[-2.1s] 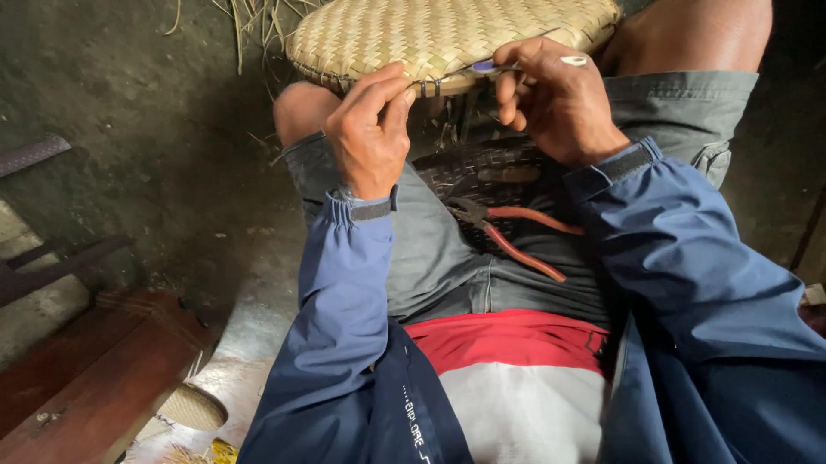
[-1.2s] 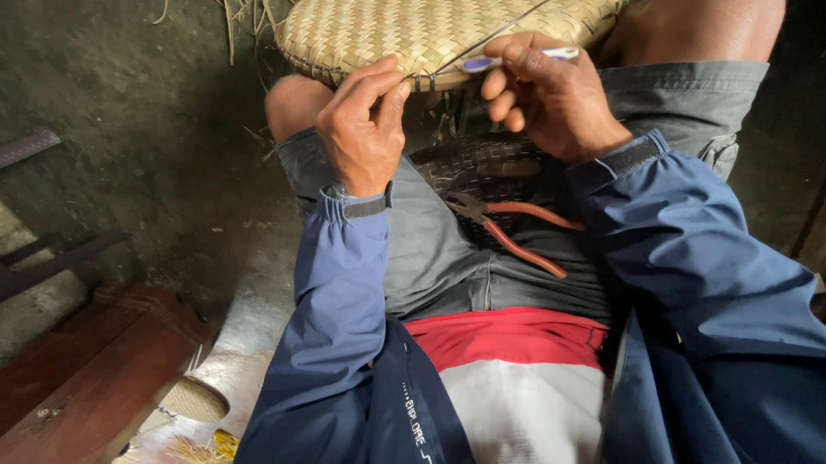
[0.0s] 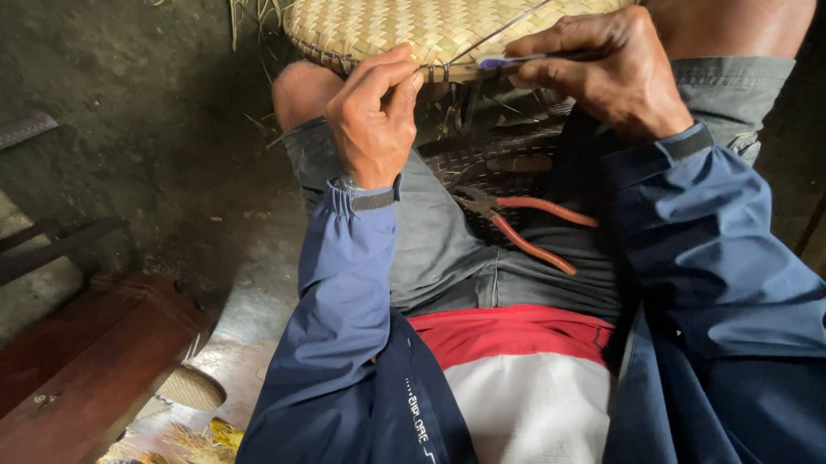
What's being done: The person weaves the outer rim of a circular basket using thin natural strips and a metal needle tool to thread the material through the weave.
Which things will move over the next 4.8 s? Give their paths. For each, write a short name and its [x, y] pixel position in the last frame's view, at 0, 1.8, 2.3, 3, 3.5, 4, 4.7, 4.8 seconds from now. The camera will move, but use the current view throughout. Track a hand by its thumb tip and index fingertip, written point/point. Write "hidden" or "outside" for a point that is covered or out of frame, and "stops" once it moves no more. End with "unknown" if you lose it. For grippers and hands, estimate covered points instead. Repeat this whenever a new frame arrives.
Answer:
round woven basket: [452, 21] [438, 37] [439, 41] [436, 36] [439, 39] [449, 36] [453, 31] [453, 29]
needle tool with white and purple handle: [501, 62] hidden hidden [473, 47] [475, 57] [479, 45] [464, 48] [464, 46]
thin dark binding strip: [480, 41] hidden hidden [444, 72] [445, 77] [451, 73] [442, 76] [442, 74]
left hand: [416, 72]/[413, 63] [415, 85]/[413, 77] [416, 89]/[413, 80] [404, 89]/[414, 78] [412, 89]/[414, 74] [416, 91]/[423, 83] [415, 95]/[420, 104] [415, 94]/[419, 107]

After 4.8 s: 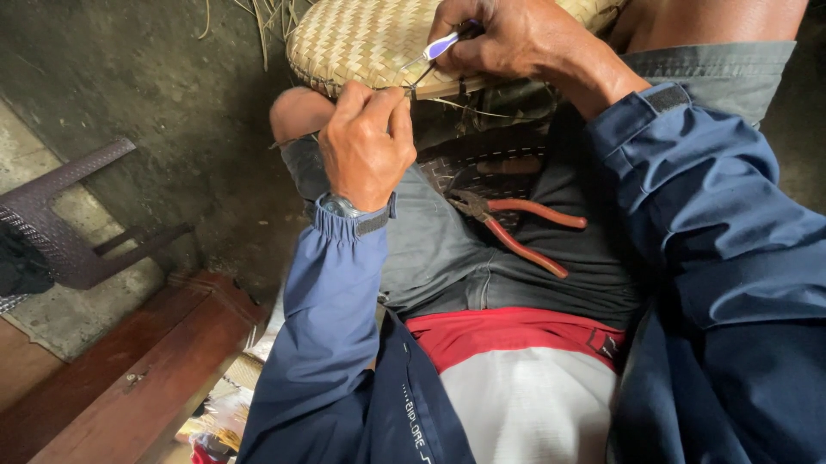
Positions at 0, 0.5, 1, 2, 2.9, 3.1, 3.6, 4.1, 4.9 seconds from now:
needle tool with white and purple handle: [447, 43] [445, 48] [445, 50] [440, 55] [441, 55] [443, 56] [443, 52] [443, 53] [431, 125]
thin dark binding strip: [423, 73] [423, 78] [423, 79] [423, 83] [425, 84] [427, 86] [426, 85] [429, 83] [413, 102]
right hand: [446, 66]/[440, 61] [446, 67]/[439, 62] [443, 70]/[438, 62] [441, 73]/[436, 61] [443, 75]/[440, 62] [443, 75]/[441, 67] [440, 70]/[440, 61] [442, 73]/[440, 62] [429, 92]/[438, 96]

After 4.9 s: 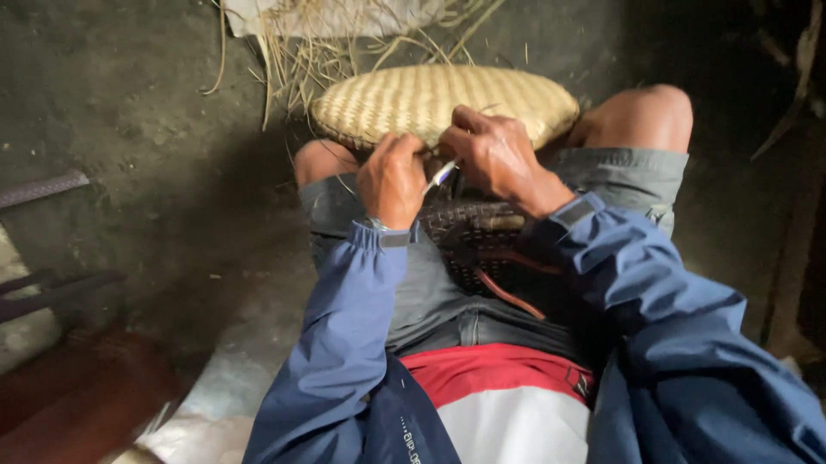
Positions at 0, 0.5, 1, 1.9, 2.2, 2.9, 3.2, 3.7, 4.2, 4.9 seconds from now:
round woven basket: [444, 103] [423, 116] [416, 123] [419, 138] [419, 132] [436, 133] [435, 132] [437, 131] [429, 129] [430, 136]
needle tool with white and purple handle: [443, 173] [442, 173] [464, 136] [645, 70] [540, 123] [547, 96] [653, 73] [567, 104] [520, 121] [775, 4]
thin dark binding strip: [431, 155] [436, 148] [444, 153] [492, 134] [483, 137] [489, 127] [499, 125] [495, 126] [476, 133] [519, 118]
left hand: [417, 148]/[421, 152] [436, 151]/[426, 154] [442, 157]/[431, 157] [443, 161]/[438, 165] [445, 157]/[440, 163] [443, 155]/[438, 162] [442, 157]/[438, 161] [444, 155]/[440, 159] [445, 154]/[439, 160] [444, 160]/[436, 164]
right hand: [446, 149]/[452, 152] [455, 155]/[456, 153] [463, 147]/[469, 136] [628, 78]/[632, 63] [535, 140]/[519, 92] [565, 129]/[553, 92] [669, 70]/[679, 83] [563, 123]/[560, 87] [509, 134]/[519, 126] [763, 59]/[780, 31]

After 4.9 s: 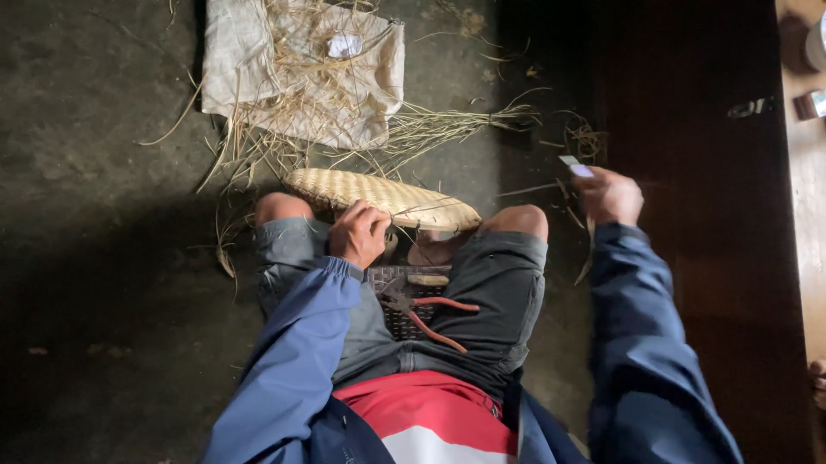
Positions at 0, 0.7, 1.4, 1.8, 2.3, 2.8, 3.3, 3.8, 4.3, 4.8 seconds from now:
round woven basket: [383, 198] [371, 200] [371, 200] [379, 201] [377, 197] [375, 200] [364, 198] [372, 195] [378, 192] [380, 190]
needle tool with white and purple handle: [580, 169] [435, 204] [441, 198] [456, 192] [564, 167] [643, 168] [431, 198] [466, 187] [460, 191] [456, 195]
thin dark binding strip: [445, 202] [405, 209] [407, 212] [414, 209] [446, 198] [486, 195] [399, 211] [412, 203] stops
left hand: [391, 218]/[384, 220] [385, 219]/[379, 221] [383, 221]/[379, 223] [384, 222]/[380, 223] [387, 216]/[380, 219] [374, 218]/[376, 223] [376, 220]/[372, 220] [367, 218]/[362, 220] [369, 207]/[363, 207] [367, 209]/[368, 210]
right hand: [578, 196]/[584, 183] [432, 209]/[431, 198] [432, 207]/[431, 194] [455, 198]/[457, 192] [567, 173]/[575, 172] [641, 179]/[641, 192] [433, 205]/[426, 195] [455, 197]/[456, 198] [459, 199]/[459, 202] [453, 203]/[456, 201]

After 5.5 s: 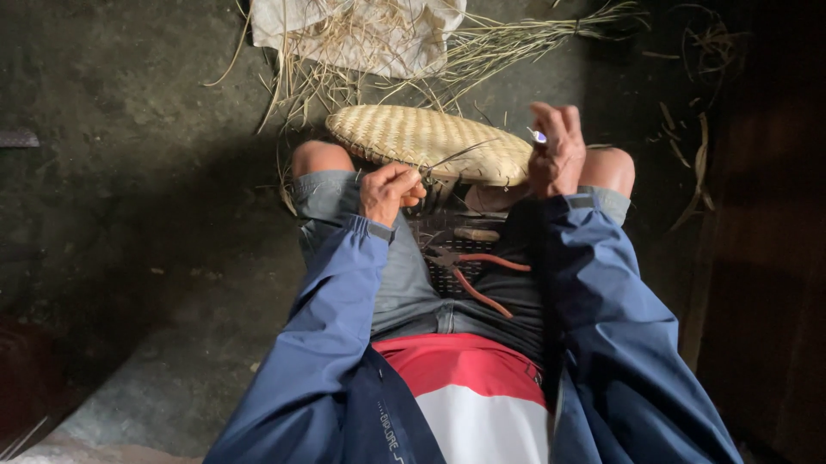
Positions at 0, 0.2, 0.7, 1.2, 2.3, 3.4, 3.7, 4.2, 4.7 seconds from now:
needle tool with white and purple handle: [539, 137] [467, 141] [408, 175] [491, 125] [475, 127] [444, 180] [442, 179] hidden hidden
thin dark binding strip: [460, 153] [443, 161] [485, 140] [440, 168] [438, 170] [455, 158] [456, 157] [462, 155] [462, 152]
left hand: [418, 173]/[419, 178] [419, 174]/[420, 177] [418, 180]/[417, 176] [414, 183]/[416, 193] [414, 182]/[414, 193] [425, 196]/[423, 197] [427, 191]/[422, 197] [429, 190]/[423, 192] [424, 177]/[419, 187]
right hand: [530, 135]/[525, 116] [462, 159]/[458, 146] [422, 173]/[426, 170] [462, 139]/[457, 137] [460, 138]/[453, 143] [459, 182]/[460, 183] [455, 183]/[455, 183] [452, 192]/[459, 199] [443, 192]/[446, 195]

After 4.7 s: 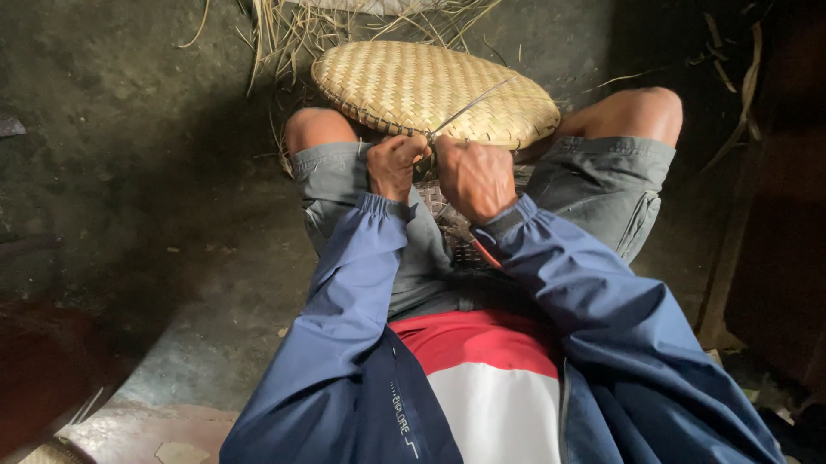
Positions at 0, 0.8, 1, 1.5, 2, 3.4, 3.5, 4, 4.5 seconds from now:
needle tool with white and purple handle: hidden [450, 146] [446, 143] [446, 144] [453, 145] [449, 110] [450, 109] [453, 107] [456, 112]
thin dark binding strip: [465, 108] [470, 101] [467, 100] [471, 100] [474, 102] [447, 124] stops
right hand: [444, 162]/[449, 164] [454, 151]/[460, 151] [453, 150]/[459, 151] [451, 147]/[461, 152] [462, 149]/[470, 154] [451, 108]/[453, 106] [456, 109]/[452, 106] [450, 112]/[448, 112] [454, 116]/[451, 112]

